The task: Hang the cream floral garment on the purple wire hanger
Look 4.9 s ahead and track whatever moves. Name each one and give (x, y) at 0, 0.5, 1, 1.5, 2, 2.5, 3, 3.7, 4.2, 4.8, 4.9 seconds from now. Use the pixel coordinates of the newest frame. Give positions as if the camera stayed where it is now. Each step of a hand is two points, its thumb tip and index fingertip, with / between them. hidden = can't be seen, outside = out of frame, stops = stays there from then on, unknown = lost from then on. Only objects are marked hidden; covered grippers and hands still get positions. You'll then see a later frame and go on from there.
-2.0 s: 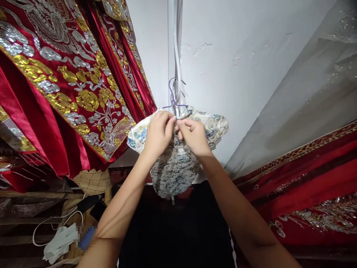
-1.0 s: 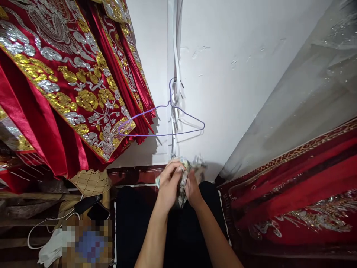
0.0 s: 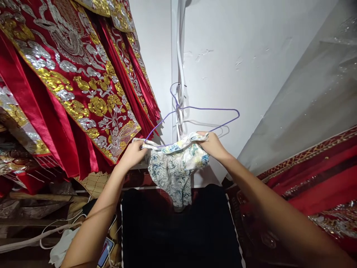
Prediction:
cream floral garment: (176, 164) (186, 156) (193, 156) (190, 148) (185, 199) (171, 163) (176, 161) (173, 155) (171, 158) (186, 151) (183, 155)
purple wire hanger: (184, 121) (182, 112) (177, 110) (176, 104) (164, 149) (192, 118) (183, 119) (189, 114) stops
left hand: (148, 149)/(147, 152) (153, 126)/(158, 124) (158, 122)/(156, 117) (154, 117)/(156, 120) (176, 138)/(174, 141) (147, 136)/(157, 136) (169, 177)/(164, 168) (178, 187)/(170, 175) (165, 191)/(159, 177) (189, 187)/(189, 194) (191, 190)/(191, 198)
right hand: (194, 141)/(194, 143) (216, 129)/(224, 117) unknown

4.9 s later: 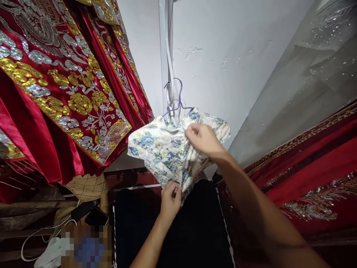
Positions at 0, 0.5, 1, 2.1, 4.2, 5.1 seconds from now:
cream floral garment: (174, 153) (177, 159) (168, 151) (171, 172) (188, 157) (132, 190)
purple wire hanger: (178, 110) (178, 110) (178, 110) (178, 110) (189, 99) (150, 127)
left hand: (183, 187)/(183, 195) (177, 129)/(180, 124) unknown
right hand: (187, 134)/(192, 142) (183, 128)/(183, 132) (179, 169)/(180, 176) (178, 135)/(175, 132) (245, 142)/(222, 130) (172, 130)/(165, 109)

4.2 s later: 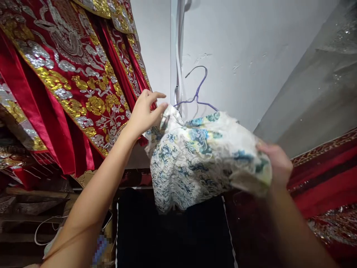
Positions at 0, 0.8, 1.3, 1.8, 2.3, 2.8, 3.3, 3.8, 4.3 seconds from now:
cream floral garment: (192, 160) (136, 188) (177, 161) (168, 155) (167, 155) (175, 150) (173, 156) (172, 157) (184, 154)
purple wire hanger: (195, 104) (156, 130) (173, 123) (176, 117) stops
left hand: (169, 105)/(168, 101) (122, 96)/(149, 106) (155, 162)/(153, 156) (162, 175)/(162, 170) (162, 183)/(158, 178) (178, 185)/(179, 184) (177, 181)/(178, 186) (174, 123)/(176, 124) (143, 154)/(148, 157)
right hand: (252, 150)/(228, 136) (177, 133)/(171, 112) (197, 139)/(189, 118) (184, 168)/(178, 175) (175, 176)/(176, 182) (175, 180)/(178, 188) (182, 117)/(180, 124) (176, 132)/(176, 140) (186, 169)/(184, 179)

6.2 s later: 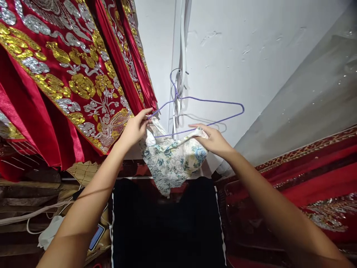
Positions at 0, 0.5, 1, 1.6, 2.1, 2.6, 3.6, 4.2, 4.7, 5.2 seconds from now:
cream floral garment: (173, 158) (184, 145) (182, 150) (185, 185) (179, 195) (178, 143) (168, 149) (177, 146) (179, 153) (181, 147)
purple wire hanger: (184, 113) (177, 100) (175, 100) (165, 136) (170, 137) (198, 97) (189, 100) stops
left hand: (148, 123)/(154, 116) (144, 111)/(146, 112) (153, 108)/(155, 111) (168, 140)/(171, 136) (187, 125)/(173, 131) unknown
right hand: (196, 135)/(193, 126) (224, 113)/(220, 118) unknown

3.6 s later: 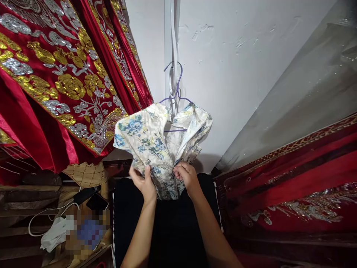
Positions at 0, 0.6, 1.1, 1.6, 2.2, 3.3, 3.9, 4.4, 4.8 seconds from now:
cream floral garment: (165, 147) (173, 144) (174, 150) (177, 145) (181, 164) (172, 152) (161, 158) (187, 151) (200, 140)
purple wire hanger: (177, 106) (177, 106) (177, 106) (177, 106) (177, 106) (187, 110) (182, 116) (178, 101) (191, 84)
left hand: (151, 167)/(141, 162) (175, 169)/(177, 172) (182, 113)/(182, 116) (131, 137)/(132, 142) (169, 151)/(172, 152) (141, 139)/(142, 139) (145, 121)/(147, 123) (143, 111)/(153, 107) (158, 94)/(163, 89)
right hand: (174, 168)/(174, 173) (188, 113)/(185, 115) (181, 123)/(180, 128) (183, 163)/(182, 169) (171, 179)/(170, 161) (206, 132)/(203, 134) (194, 146)/(186, 143) (225, 121)/(225, 119) (223, 93)/(204, 104)

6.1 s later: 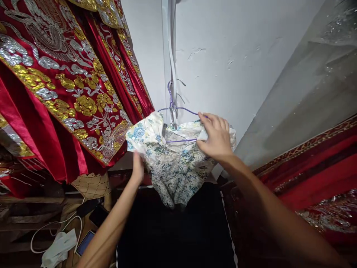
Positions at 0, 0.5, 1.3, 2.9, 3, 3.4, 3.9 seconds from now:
cream floral garment: (176, 156) (166, 153) (177, 149) (169, 151) (174, 153) (185, 167) (179, 168)
left hand: (140, 149)/(148, 144) (157, 166)/(156, 161) (173, 176)/(174, 174) (114, 139)/(119, 144) unknown
right hand: (196, 139)/(195, 114) (173, 158)/(174, 167) (175, 170)/(176, 179) (179, 163)/(181, 169) (181, 166)/(184, 173) (174, 179)/(174, 167) (184, 134)/(180, 129)

